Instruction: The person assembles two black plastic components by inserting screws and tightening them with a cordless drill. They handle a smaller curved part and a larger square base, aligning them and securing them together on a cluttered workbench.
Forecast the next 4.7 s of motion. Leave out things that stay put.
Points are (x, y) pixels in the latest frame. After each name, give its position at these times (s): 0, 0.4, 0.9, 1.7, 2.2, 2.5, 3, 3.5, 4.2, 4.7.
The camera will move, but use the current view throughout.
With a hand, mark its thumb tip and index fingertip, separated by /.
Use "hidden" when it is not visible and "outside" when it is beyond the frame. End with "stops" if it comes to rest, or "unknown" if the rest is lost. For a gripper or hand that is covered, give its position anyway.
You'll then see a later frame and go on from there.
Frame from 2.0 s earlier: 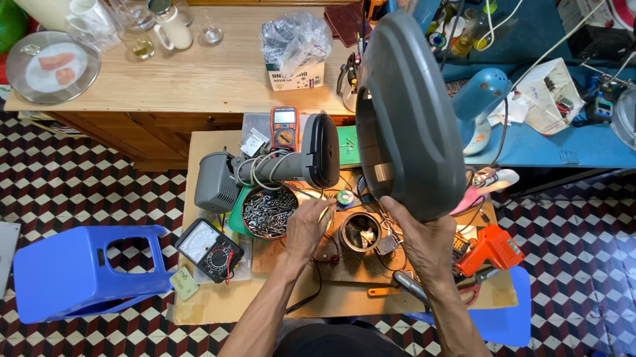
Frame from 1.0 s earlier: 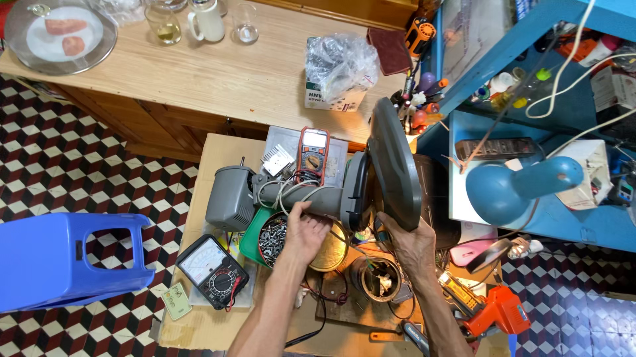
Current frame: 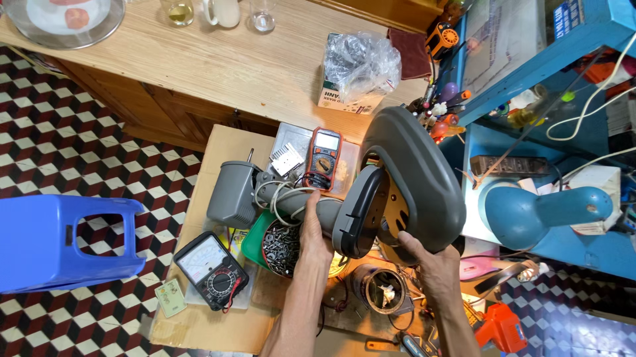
grey square plastic fan base: (419, 178) (430, 181) (430, 194) (389, 210) (389, 219) (390, 213) (383, 208) (376, 195) (457, 325) outside
grey fan body with motor and wrapped cord: (296, 204) (299, 205) (300, 208) (295, 206) (296, 210) (297, 206) (293, 205) (292, 200) (285, 232) outside
left hand: (316, 191)/(329, 194) (321, 195)/(331, 204) (322, 196)/(332, 203) (321, 192)/(332, 200) (316, 196)/(328, 205) (306, 198)/(333, 196) (263, 186)/(277, 199) (287, 177)/(295, 183) (261, 207)/(243, 186) outside
right hand: (404, 238)/(406, 231) (418, 239)/(421, 229) (419, 259)/(424, 255) (363, 274)/(376, 237) (399, 221)/(420, 205) (382, 197)/(404, 191) (374, 187)/(397, 178) (358, 184)/(388, 163) (409, 300)/(422, 222) outside

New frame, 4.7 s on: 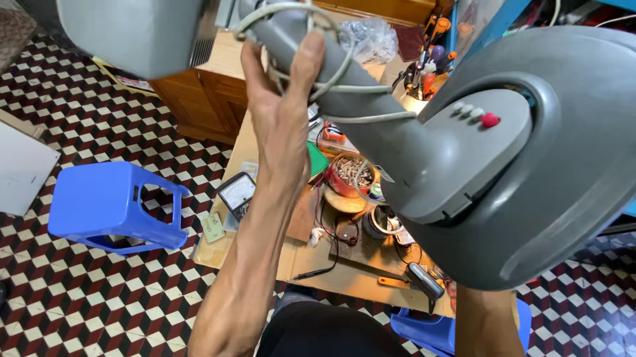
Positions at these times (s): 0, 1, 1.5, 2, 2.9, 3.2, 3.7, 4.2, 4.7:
grey square plastic fan base: (542, 164) (444, 236) (390, 231) (385, 228) (393, 275) (403, 258) (353, 155) (330, 119) (326, 111)
grey fan body with motor and wrapped cord: (333, 84) (297, 186) (272, 163) (288, 156) (309, 199) (314, 193) (299, 135) (257, 141) (320, 120)
left hand: (315, 50)/(282, 27) (301, 157)/(296, 156) (291, 147)/(288, 150) (306, 150)/(298, 123) (309, 173)/(311, 178) (311, 170)/(314, 175) (297, 116)/(306, 125) (295, 118)/(311, 127) (250, 144)/(273, 139)
right hand: (459, 202)/(466, 165) (455, 249)/(454, 229) (390, 233)/(388, 229) (388, 225)/(385, 226) (395, 275)/(382, 268) (404, 261)/(390, 255) (361, 180)/(359, 180) (354, 158)/(354, 155) (356, 150)/(354, 146)

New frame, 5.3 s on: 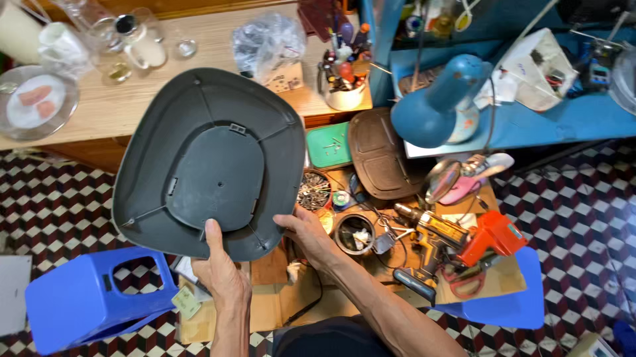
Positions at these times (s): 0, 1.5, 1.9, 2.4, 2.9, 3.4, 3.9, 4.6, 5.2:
grey square plastic fan base: (211, 165) (217, 156) (204, 155) (203, 155) (182, 158) (170, 161) (174, 166) (175, 163) (189, 164)
grey fan body with motor and wrapped cord: (216, 180) (217, 168) (202, 167) (201, 169) (189, 172) (183, 177) (188, 180) (187, 177) (194, 174)
small silver screw: hidden hidden hidden hidden hidden hidden (325, 136) (319, 158) (310, 188)
left hand: (209, 225)/(205, 214) (196, 214)/(199, 205) (177, 216)/(181, 207) (176, 219)/(174, 212) (172, 222)/(173, 211) (167, 224)/(165, 214) (170, 225)/(170, 220) (167, 225)/(168, 214) (175, 225)/(173, 212)
right hand: (277, 217)/(271, 207) (336, 222)/(330, 229) (337, 225)/(332, 230) (336, 227)/(331, 232) (344, 206)/(338, 211) (329, 151)/(329, 148) (326, 141)/(326, 140) (350, 165)/(347, 165) (321, 190)/(314, 182)

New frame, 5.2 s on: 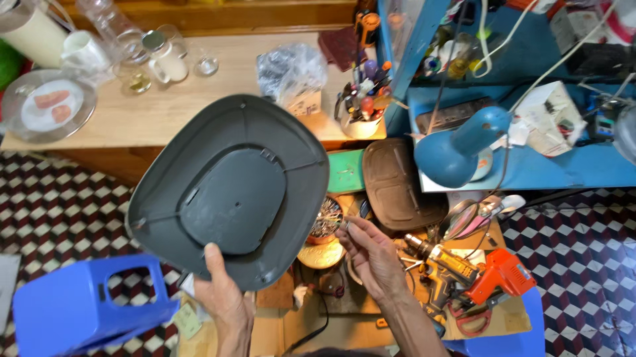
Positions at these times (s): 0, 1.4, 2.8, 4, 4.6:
grey square plastic fan base: (231, 191) (248, 187) (231, 186) (254, 181) (248, 176)
grey fan body with motor and wrapped cord: (235, 201) (236, 198) (230, 196) (249, 187) (253, 185)
small silver screw: (344, 223) (244, 205) hidden (252, 189) (257, 188)
left hand: (213, 252)/(209, 238) (216, 246)/(219, 235) (208, 234)/(203, 225) (221, 219)/(221, 208) (222, 221)/(213, 213)
right hand: (355, 227)/(348, 217) (244, 206)/(246, 200) (241, 209)/(243, 204) (297, 248)/(302, 227) (197, 330)/(221, 266)

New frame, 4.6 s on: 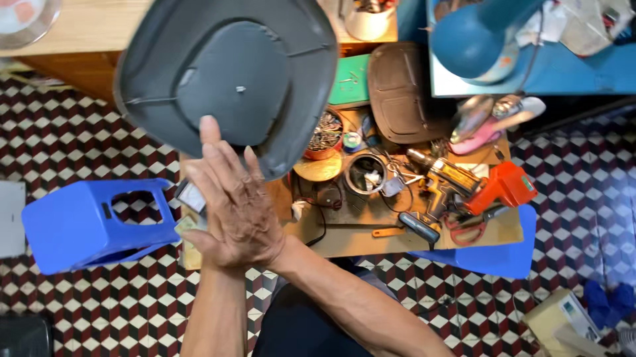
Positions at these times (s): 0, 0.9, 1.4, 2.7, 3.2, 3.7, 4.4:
grey square plastic fan base: (229, 74) (227, 77) (219, 89) (234, 90) (237, 93) (235, 92) (239, 98)
grey fan body with motor and wrapped cord: (236, 85) (236, 81) (229, 99) (229, 106) (233, 109) (230, 108) (233, 113)
yellow and black cordless drill: (445, 182) (450, 179) (516, 236) (351, 159) (347, 141) (342, 120) (338, 130)
small silver screw: (240, 89) (239, 85) (233, 103) (235, 106) (239, 108) (236, 107) (239, 114)
left hand: (203, 124)/(194, 120) (208, 119)/(196, 110) (203, 133)/(192, 123) (198, 136)/(201, 129) (203, 136)/(217, 141) (200, 137)/(211, 138) (209, 145)/(212, 139)
right hand: (183, 227)/(200, 162) (428, 195)/(441, 197) (492, 250)/(502, 240) (339, 184)/(341, 168) (331, 174)/(336, 147) (321, 155)/(323, 134) (317, 163)/(321, 139)

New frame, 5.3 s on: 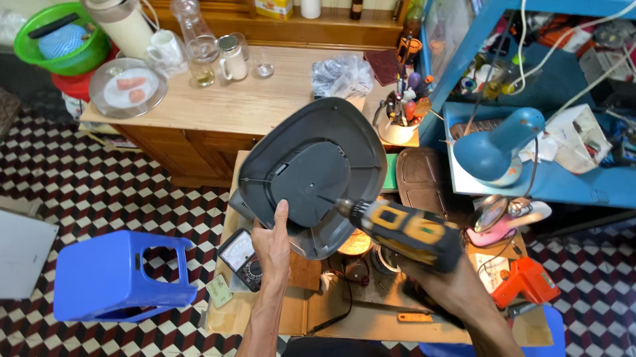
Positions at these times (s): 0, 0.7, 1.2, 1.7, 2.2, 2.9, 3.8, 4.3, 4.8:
grey square plastic fan base: (313, 177) (312, 161) (313, 162) (311, 153) (302, 148) (292, 146) (279, 151) (285, 146) (288, 157)
grey fan body with motor and wrapped cord: (309, 183) (313, 176) (315, 177) (312, 171) (296, 163) (293, 161) (283, 162) (289, 160) (289, 166)
yellow and black cordless drill: (412, 240) (506, 326) (471, 280) (477, 261) (475, 263) (476, 252) (476, 252) (476, 252) hidden
black ribbed plastic cover plate: (422, 180) (422, 180) (422, 180) (422, 180) (422, 180) (432, 181) (428, 201) (416, 211) (441, 233)
small silver screw: (312, 184) (315, 180) (317, 180) (314, 176) (298, 169) (295, 167) (286, 167) (291, 163) (292, 168)
left hand: (281, 202)/(282, 207) (291, 198)/(276, 188) (295, 200)/(281, 192) (292, 197)/(282, 189) (275, 191)/(264, 184) (274, 188)/(255, 177) (260, 186)/(250, 178) (265, 185)/(256, 175) (260, 193)/(254, 183)
right hand: (400, 263)/(404, 238) (481, 322)/(485, 309) (450, 279)/(445, 275) (461, 261)/(457, 264) (457, 271)/(455, 273) (408, 222)/(427, 208) (420, 240)/(417, 209) (433, 283)/(431, 246) (487, 282)/(494, 253)

